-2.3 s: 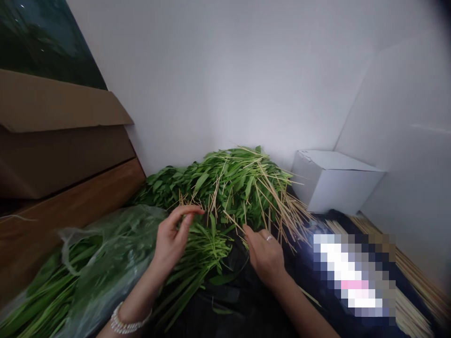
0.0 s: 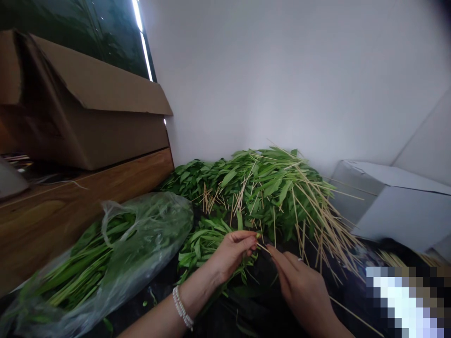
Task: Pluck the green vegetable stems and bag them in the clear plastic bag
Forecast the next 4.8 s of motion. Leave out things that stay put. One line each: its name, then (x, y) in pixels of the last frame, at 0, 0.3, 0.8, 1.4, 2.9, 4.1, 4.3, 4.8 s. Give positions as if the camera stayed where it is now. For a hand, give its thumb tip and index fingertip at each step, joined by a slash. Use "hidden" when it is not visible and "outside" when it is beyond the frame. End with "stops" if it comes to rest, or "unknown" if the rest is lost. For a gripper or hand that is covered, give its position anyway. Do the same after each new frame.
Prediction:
thin bamboo skewer: (266, 250) (269, 248) (267, 248) (267, 250) (289, 245) (270, 246) stops
bunch of leafy green stems: (252, 235) (251, 233) (254, 237) (257, 238) (289, 255) (265, 257) (265, 257) (256, 259)
left hand: (257, 238)/(258, 235) (254, 235)/(255, 230) (258, 239)/(257, 234) (261, 242)/(259, 237) (234, 242)/(253, 243) (258, 238)/(257, 239) (258, 239)/(258, 240) (260, 241)/(258, 244)
right hand: (279, 263)/(268, 247) (282, 261)/(270, 245) (280, 262)/(270, 247) (281, 264)/(269, 249) (293, 255)/(284, 244) (283, 262)/(272, 246) stops

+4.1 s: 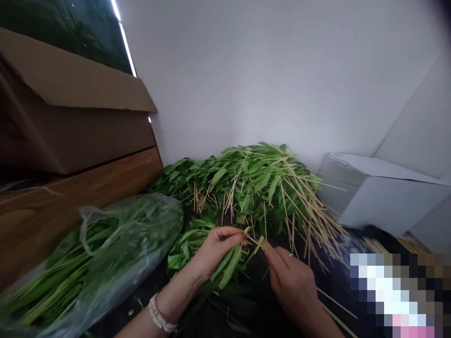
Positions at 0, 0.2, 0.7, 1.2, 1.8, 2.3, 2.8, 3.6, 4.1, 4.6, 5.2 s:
thin bamboo skewer: (258, 243) (258, 244) (255, 245) (256, 247) (258, 248) (272, 241) (271, 240) (257, 245) (256, 247) (254, 249) (254, 251)
bunch of leafy green stems: (254, 253) (254, 254) (245, 256) (241, 260) (242, 263) (255, 265) (253, 261) (239, 263) (238, 261) (238, 262) (234, 264)
left hand: (246, 236)/(246, 236) (246, 236)/(246, 238) (248, 239)/(246, 241) (249, 240)/(247, 239) (249, 240)/(250, 242) (233, 270)/(230, 268) (223, 264)/(227, 269) (243, 237)/(243, 234) (245, 239)/(243, 236) (248, 243)/(245, 242) (251, 247)/(248, 245)
right hand: (271, 258)/(260, 242) (271, 257)/(261, 242) (271, 259)/(259, 244) (267, 259)/(258, 249) (268, 258)/(259, 249) (280, 252)/(272, 241) (280, 251)/(270, 241) (271, 258)/(258, 245) (270, 259)/(257, 247) (266, 261)/(255, 248) (262, 262)/(254, 255)

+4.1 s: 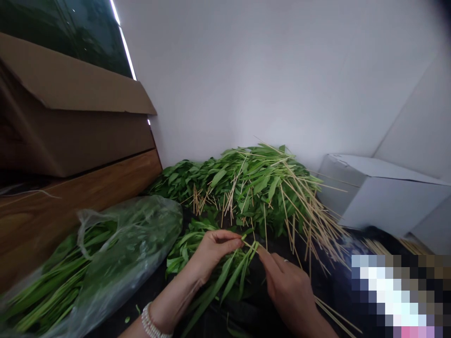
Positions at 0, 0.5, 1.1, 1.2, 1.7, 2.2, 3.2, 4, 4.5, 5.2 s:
thin bamboo skewer: (256, 250) (254, 252) (254, 253) (253, 256) (255, 252) (260, 251) (265, 246) (253, 249) (252, 249) (253, 253)
bunch of leafy green stems: (238, 265) (238, 266) (234, 267) (232, 269) (235, 269) (239, 271) (251, 271) (240, 271) stops
left hand: (245, 242)/(242, 239) (248, 246)/(245, 245) (251, 250)/(248, 248) (253, 253)/(248, 251) (244, 241)/(242, 240) (243, 238)/(246, 238) (219, 224)/(223, 222) (236, 234)/(235, 232) (238, 237)/(236, 236) (239, 239)/(237, 239)
right hand: (270, 262)/(258, 249) (266, 264)/(255, 251) (262, 266)/(254, 258) (261, 267)/(253, 258) (264, 264)/(255, 257) (270, 260)/(261, 254) (274, 257)/(264, 249) (269, 262)/(258, 249) (268, 264)/(256, 251) (265, 266)/(254, 253)

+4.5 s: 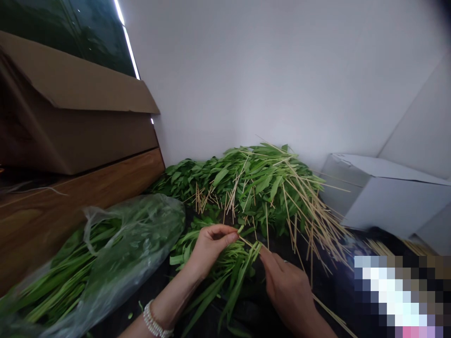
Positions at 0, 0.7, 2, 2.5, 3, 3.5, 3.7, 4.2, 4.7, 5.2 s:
thin bamboo skewer: (254, 247) (254, 251) (251, 253) (252, 249) (252, 251) (291, 232) (300, 232) (300, 234) (298, 233) (296, 235)
bunch of leafy green stems: (241, 269) (239, 268) (228, 272) (231, 267) (230, 268) (268, 250) (292, 265) (271, 238) stops
left hand: (240, 236)/(237, 234) (241, 238)/(238, 237) (248, 249)/(247, 246) (242, 239)/(242, 233) (244, 241)/(241, 243) (226, 224)/(231, 222) (239, 243)/(238, 244) (228, 242)/(236, 244) (241, 253)/(245, 251) (241, 249)/(244, 250)
right hand: (269, 262)/(258, 249) (266, 264)/(255, 252) (261, 264)/(253, 255) (263, 262)/(254, 253) (264, 263)/(254, 255) (296, 244)/(289, 239) (301, 241)/(294, 238) (301, 241)/(292, 238) (301, 241)/(292, 238) (297, 242)/(289, 238)

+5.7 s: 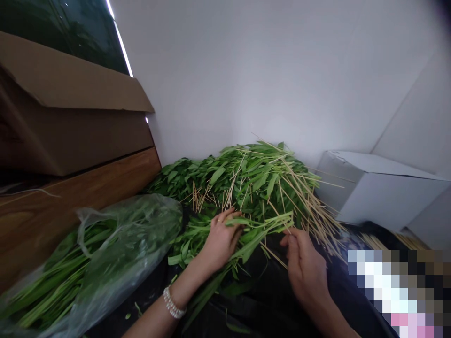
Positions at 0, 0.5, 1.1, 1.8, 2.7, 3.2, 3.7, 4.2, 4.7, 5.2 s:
thin bamboo skewer: (289, 231) (291, 229) (256, 237) (256, 240) (258, 241) (291, 203) (268, 197) (206, 170) (207, 172) (208, 177)
thin bamboo skewer: (279, 261) (279, 261) (279, 261) (279, 261) (279, 261) (279, 261) (279, 261) (279, 261) (279, 261) (273, 250)
bunch of leafy green stems: (261, 235) (263, 234) (234, 252) (233, 253) (230, 249) (258, 175) (250, 180) (188, 156) (193, 160) (191, 167)
left hand: (240, 231)/(246, 228) (214, 197)/(215, 196) (232, 217)/(234, 212) (236, 223)/(236, 218) (248, 236)/(248, 233) (241, 235)/(244, 222) (279, 232)/(280, 233) (213, 173)/(210, 177) (207, 167)/(204, 167) (239, 239)/(241, 238)
right hand: (291, 239)/(284, 235) (293, 239)/(285, 235) (269, 252)/(259, 237) (270, 255)/(258, 240) (267, 253)/(260, 239) (289, 236)/(283, 232) (272, 248)/(266, 246) (261, 261)/(253, 247) (275, 242)/(268, 240) (285, 258)/(277, 262)

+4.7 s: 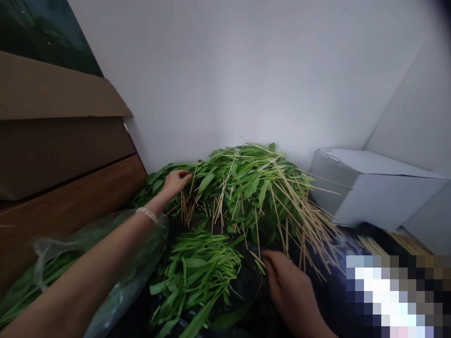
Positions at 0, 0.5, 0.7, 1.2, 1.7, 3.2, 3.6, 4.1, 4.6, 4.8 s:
thin bamboo skewer: (193, 182) (188, 194) stops
thin bamboo skewer: (259, 260) (268, 269) (269, 267) (257, 262) (251, 263) (243, 268) (242, 269) (241, 271) (238, 274) (237, 274)
bunch of leafy green stems: (176, 171) (170, 182) stops
single leafy green stem: hidden hidden (218, 251) (209, 246) (206, 245) (214, 259) (216, 258) (216, 261) (214, 265) (213, 267)
left hand: (193, 176)/(191, 176) (229, 260)/(232, 257) (223, 260)/(226, 257) (212, 247)/(219, 236) (206, 243)/(210, 228) (219, 251)/(221, 246) (220, 254)/(222, 248) (221, 257)/(222, 251) (220, 261)/(220, 255) (220, 263)/(221, 256)
right hand: (269, 263)/(261, 259) (281, 275)/(273, 280) (281, 273)/(274, 277) (266, 270)/(264, 277) (261, 276)/(254, 264) (257, 284)/(247, 269) (257, 287)/(246, 270) (256, 288)/(244, 272) (255, 291)/(241, 275) (255, 291)/(240, 275)

